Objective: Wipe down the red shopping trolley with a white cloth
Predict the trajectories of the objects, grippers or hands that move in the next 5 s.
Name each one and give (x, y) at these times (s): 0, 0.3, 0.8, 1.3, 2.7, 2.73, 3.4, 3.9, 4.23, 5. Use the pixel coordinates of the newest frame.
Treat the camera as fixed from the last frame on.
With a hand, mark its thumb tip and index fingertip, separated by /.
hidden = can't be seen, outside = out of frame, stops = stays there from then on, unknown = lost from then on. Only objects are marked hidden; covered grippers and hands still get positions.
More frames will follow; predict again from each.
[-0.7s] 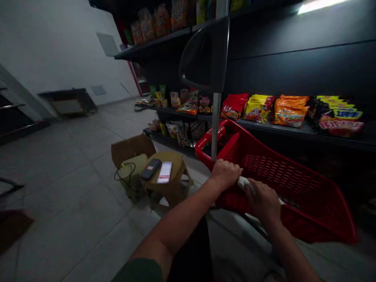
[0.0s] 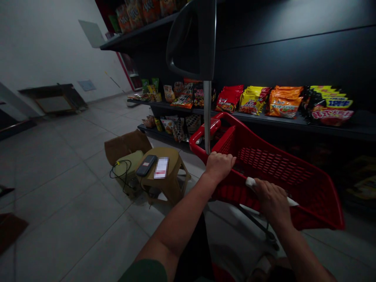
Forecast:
red shopping trolley: (258, 168) (256, 167) (249, 164) (254, 165) (252, 163) (251, 163) (253, 169) (258, 172) stops
white cloth: (254, 184) (292, 205) (262, 185) (292, 202) (328, 219) (323, 217) (324, 215) (293, 198) outside (281, 206)
left hand: (235, 158)/(228, 161) (236, 159)/(229, 163) (237, 159)/(229, 162) (240, 161)/(229, 164) (240, 162)/(229, 165) (240, 162)/(229, 165) (245, 175)/(233, 173) (264, 194)/(252, 188) (266, 193)/(255, 189) (266, 194)/(259, 191)
right hand: (256, 188)/(255, 182) (293, 210)/(291, 202) (248, 181)/(246, 176) (277, 199)/(275, 193) (306, 215)/(301, 209) (299, 211)/(295, 205) (304, 211)/(298, 203) (276, 204)/(271, 193) (346, 233)/(348, 225) (268, 207)/(269, 201)

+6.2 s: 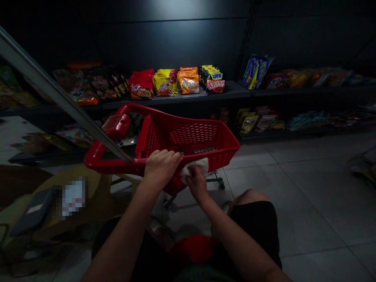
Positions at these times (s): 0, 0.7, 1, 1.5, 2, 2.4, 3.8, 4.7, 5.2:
white cloth: (196, 167) (197, 167) (206, 165) (204, 173) (203, 173) (180, 179) hidden (222, 164) (220, 165)
right hand: (191, 176)/(190, 169) (193, 176)/(189, 172) (205, 167)/(208, 163) (211, 172)/(213, 168) (207, 168)/(210, 165) (186, 175)/(187, 171) unknown

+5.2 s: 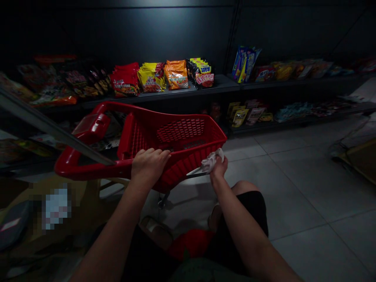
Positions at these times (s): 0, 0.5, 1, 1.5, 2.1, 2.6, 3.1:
white cloth: (211, 161) (204, 166) (195, 173) (169, 189) (188, 180) hidden hidden

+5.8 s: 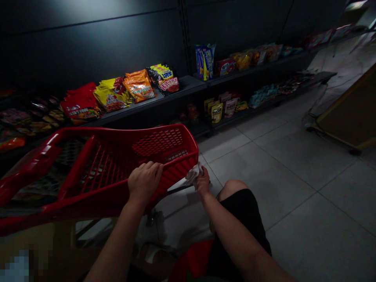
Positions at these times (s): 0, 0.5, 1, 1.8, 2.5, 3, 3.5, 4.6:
red shopping trolley: (120, 167) (117, 173) (110, 175) (103, 175) (99, 181) (100, 175) (114, 163) (114, 163)
white cloth: (193, 174) hidden hidden (164, 201) (169, 183) (160, 196) (179, 160) hidden
left hand: (162, 167)/(159, 171) (159, 172)/(157, 175) (157, 179)/(156, 179) (125, 189)/(123, 195) (139, 207)/(137, 219) (137, 200)/(133, 213) (141, 185)/(137, 198) (143, 180)/(142, 191)

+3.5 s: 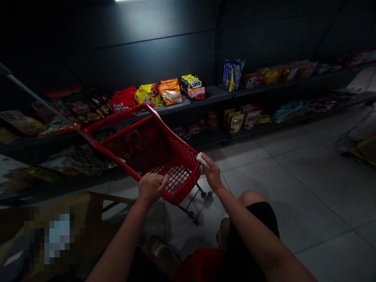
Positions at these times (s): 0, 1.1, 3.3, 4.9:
white cloth: (201, 161) hidden (183, 205) (194, 191)
left hand: (168, 176)/(162, 187) (170, 172)/(166, 183) (169, 173)/(163, 184) (183, 183)/(186, 175)

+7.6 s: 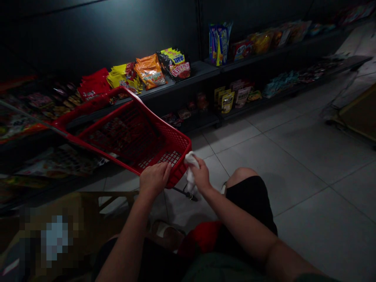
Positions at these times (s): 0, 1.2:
white cloth: (191, 168) (185, 174)

